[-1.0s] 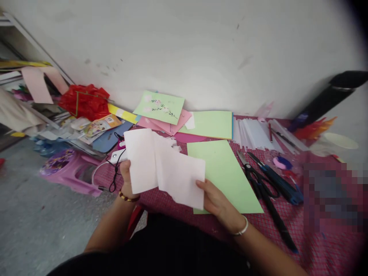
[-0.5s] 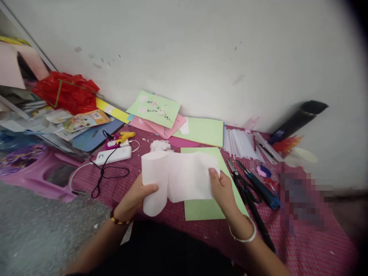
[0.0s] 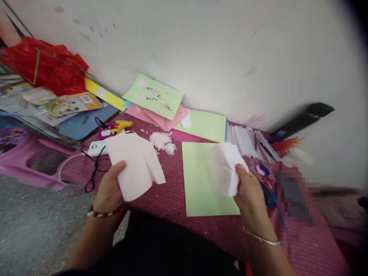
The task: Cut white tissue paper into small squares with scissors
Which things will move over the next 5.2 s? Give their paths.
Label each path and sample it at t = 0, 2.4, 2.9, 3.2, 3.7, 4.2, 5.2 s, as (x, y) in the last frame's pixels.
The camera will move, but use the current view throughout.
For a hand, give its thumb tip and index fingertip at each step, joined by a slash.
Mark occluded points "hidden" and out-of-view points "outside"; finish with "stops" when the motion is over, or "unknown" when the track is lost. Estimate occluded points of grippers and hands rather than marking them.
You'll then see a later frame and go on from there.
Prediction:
white tissue paper roll: (129, 166) (121, 183) (139, 190) (155, 196) (167, 197) (141, 180) (128, 154)
white tissue sheet: (226, 169) (161, 183) stops
white tissue sheet: hidden (196, 174) (181, 182) (180, 186) stops
white tissue sheet: hidden hidden hidden (176, 187) (200, 183) (221, 157) (180, 182)
left hand: (127, 165)/(128, 152) (107, 174)/(116, 168) unknown
right hand: (227, 164)/(225, 165) (199, 160)/(198, 160) (188, 170)/(186, 165) (170, 173)/(166, 179) (221, 153)/(219, 160) (231, 159)/(228, 167) (198, 168)/(195, 162)

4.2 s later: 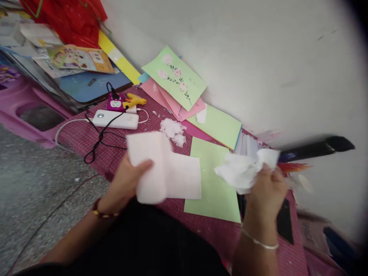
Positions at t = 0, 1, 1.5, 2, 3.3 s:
white tissue paper roll: (148, 167) (137, 136) (235, 128) (231, 123) (231, 123)
white tissue sheet: (244, 169) (183, 177) (185, 178) (185, 178) (232, 186)
left hand: (153, 163)/(145, 149) (136, 125)/(145, 120) (254, 125)/(249, 126) unknown
right hand: (254, 174)/(247, 181) (206, 170)/(204, 163) (214, 173)/(208, 168) (213, 172)/(207, 168) (257, 191)/(249, 168)

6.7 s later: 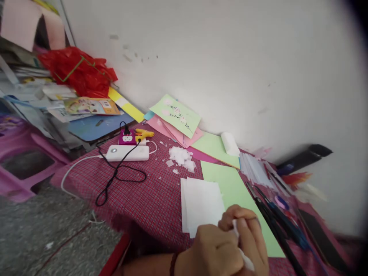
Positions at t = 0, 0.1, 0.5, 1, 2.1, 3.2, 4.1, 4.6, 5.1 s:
white tissue sheet: (241, 247) (226, 235) (242, 259) (234, 259) outside outside outside outside outside
left hand: (245, 259)/(228, 268) (229, 243)/(215, 250) (249, 263)/(230, 267) (224, 209)/(212, 226) (244, 252)/(233, 265) (256, 274)/outside (248, 244)/(240, 247) (248, 252)/(245, 254) (259, 249)/(258, 249)
right hand: (231, 224)/(232, 222) (221, 221)/(217, 221) (248, 220)/(239, 227) (249, 249)/(248, 250) (270, 261)/(268, 265) outside outside outside outside/(279, 240)

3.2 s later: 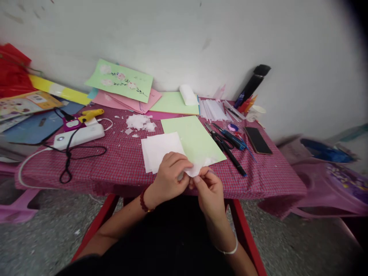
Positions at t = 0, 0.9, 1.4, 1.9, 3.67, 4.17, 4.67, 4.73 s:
white tissue sheet: (195, 168) (188, 173) (186, 177) (193, 172) hidden hidden hidden (192, 174)
left hand: (186, 172)/(192, 168) (177, 157)/(175, 162) (178, 162)/(180, 164) (185, 157)/(185, 157) (228, 215)/(244, 194) (232, 202)/(231, 171) (209, 165)/(214, 146) (202, 158)/(206, 141)
right hand: (195, 176)/(196, 181) (198, 180)/(199, 184) (194, 177)/(192, 172) (215, 161)/(207, 148) (222, 164)/(207, 150) (204, 168)/(206, 161) (210, 165)/(208, 159) (207, 163)/(200, 158)

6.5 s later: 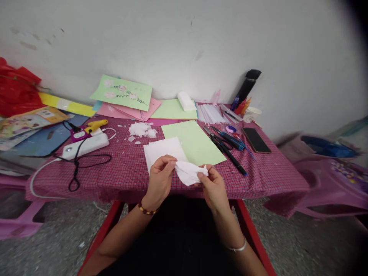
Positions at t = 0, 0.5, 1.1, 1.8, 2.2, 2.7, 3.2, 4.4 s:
white tissue sheet: (189, 172) (193, 171) (190, 189) (186, 178) (196, 173) (186, 161) (201, 168) (97, 152)
left hand: (175, 161)/(175, 163) (184, 169)/(180, 166) (184, 175)/(180, 172) (168, 167)/(172, 164) (192, 181)/(193, 172) (176, 161)/(176, 156) (176, 162)/(178, 170) (88, 158)/(97, 161)
right hand: (198, 172)/(199, 171) (208, 166)/(210, 168) (193, 173)/(193, 173) (203, 169)/(201, 174) (221, 164)/(212, 166) (216, 165)/(217, 170) (211, 167)/(209, 164) (202, 170)/(202, 161)

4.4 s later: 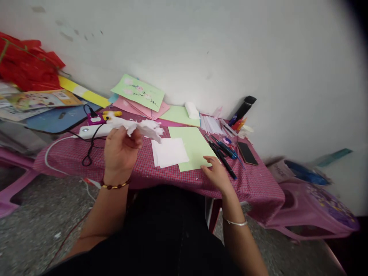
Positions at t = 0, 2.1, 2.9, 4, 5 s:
white tissue sheet: (155, 155) (155, 155) (155, 155) (181, 135) (184, 148)
white tissue sheet: (172, 152) (184, 138) (188, 129) (180, 158) (180, 158)
white tissue sheet: (138, 129) (134, 134) (138, 138) (145, 140) (144, 140)
left hand: (133, 131)/(135, 135) (132, 133)/(132, 139) (137, 134)/(137, 141) (143, 137)/(144, 142) (146, 142)/(146, 146)
right hand: (202, 166)/(203, 159) (197, 134)/(199, 130) (206, 131)/(204, 131) (182, 142)/(182, 139) (195, 140)/(194, 143)

